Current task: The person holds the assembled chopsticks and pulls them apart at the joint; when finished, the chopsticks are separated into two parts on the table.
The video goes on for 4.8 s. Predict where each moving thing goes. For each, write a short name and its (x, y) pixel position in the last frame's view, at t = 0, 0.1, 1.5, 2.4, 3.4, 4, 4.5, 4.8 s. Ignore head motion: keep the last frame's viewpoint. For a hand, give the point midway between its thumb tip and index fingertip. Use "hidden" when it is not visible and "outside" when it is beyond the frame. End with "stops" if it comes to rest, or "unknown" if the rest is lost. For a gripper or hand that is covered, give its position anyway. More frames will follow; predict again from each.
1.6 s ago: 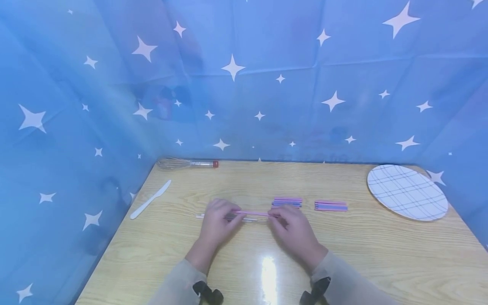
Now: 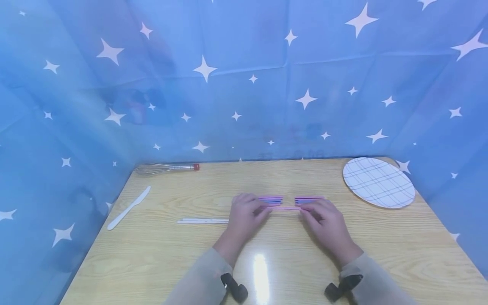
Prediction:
pink two-piece chopstick: (285, 208) (288, 208) (292, 207) (275, 207) (271, 206) (265, 207) stops
left hand: (276, 209) (279, 208) (282, 205) (280, 206) (277, 201) (282, 207) (261, 209) (247, 210)
right hand: (307, 211) (310, 210) (317, 210) (321, 209) (321, 206) (306, 206) (285, 210) (272, 212)

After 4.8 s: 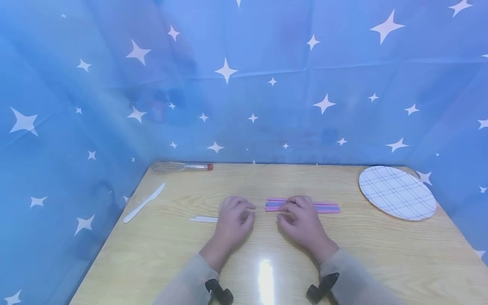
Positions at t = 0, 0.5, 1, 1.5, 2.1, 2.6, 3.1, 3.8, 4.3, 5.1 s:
white two-piece chopstick: (212, 218) (212, 218) (212, 218) (221, 218) (219, 219) (221, 219) (223, 217) (225, 215) (237, 214) (266, 210)
left hand: (260, 212) (232, 211) (217, 213) (222, 218) (222, 220) (222, 220) (222, 217) (220, 216) (232, 215) (258, 213)
right hand: (286, 215) (268, 213) (246, 219) (236, 220) (237, 222) (237, 223) (240, 221) (248, 217) (260, 216) (285, 213)

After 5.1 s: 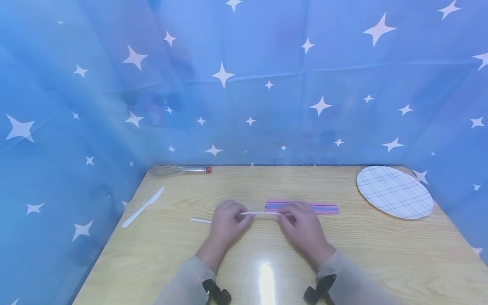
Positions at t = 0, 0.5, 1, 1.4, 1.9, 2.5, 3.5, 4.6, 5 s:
white two-piece chopstick: (264, 213) (281, 213) (292, 213) (300, 214) (300, 213) (299, 214) (288, 213) stops
left hand: (257, 215) (275, 214) (285, 215) (294, 214) (294, 213) (293, 214) (289, 212) stops
right hand: (284, 215) (304, 214) (314, 215) (322, 216) (322, 217) (321, 218) (330, 217) stops

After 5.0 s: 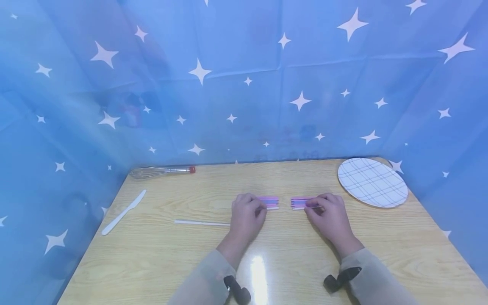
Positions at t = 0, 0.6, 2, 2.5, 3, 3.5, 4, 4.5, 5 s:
left hand: (271, 208) (271, 203) (228, 215) (197, 214) (204, 220) (198, 221) (197, 218) (198, 218) (203, 218)
right hand: (313, 208) (300, 208) (259, 216) (234, 222) (223, 226) (228, 222) (227, 220) (228, 223) (233, 222)

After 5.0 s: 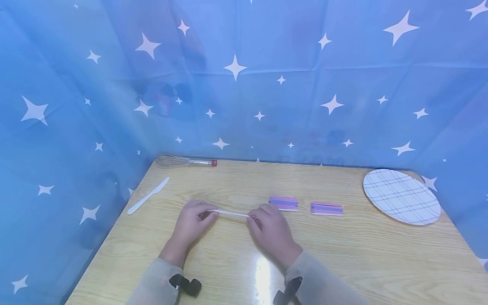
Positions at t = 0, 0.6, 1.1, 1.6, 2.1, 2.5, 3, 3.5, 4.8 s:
white two-piece chopstick: (231, 213) (247, 217) (266, 219) (291, 221) (307, 221) (315, 218) (327, 220) (323, 218) (312, 216)
left hand: (223, 212) (235, 212) (247, 212) (265, 212) (278, 213) (288, 214) (299, 214) (300, 213) (295, 211)
right hand: (253, 219) (266, 220) (280, 219) (299, 217) (313, 217) (323, 217) (333, 218) (332, 218) (339, 218)

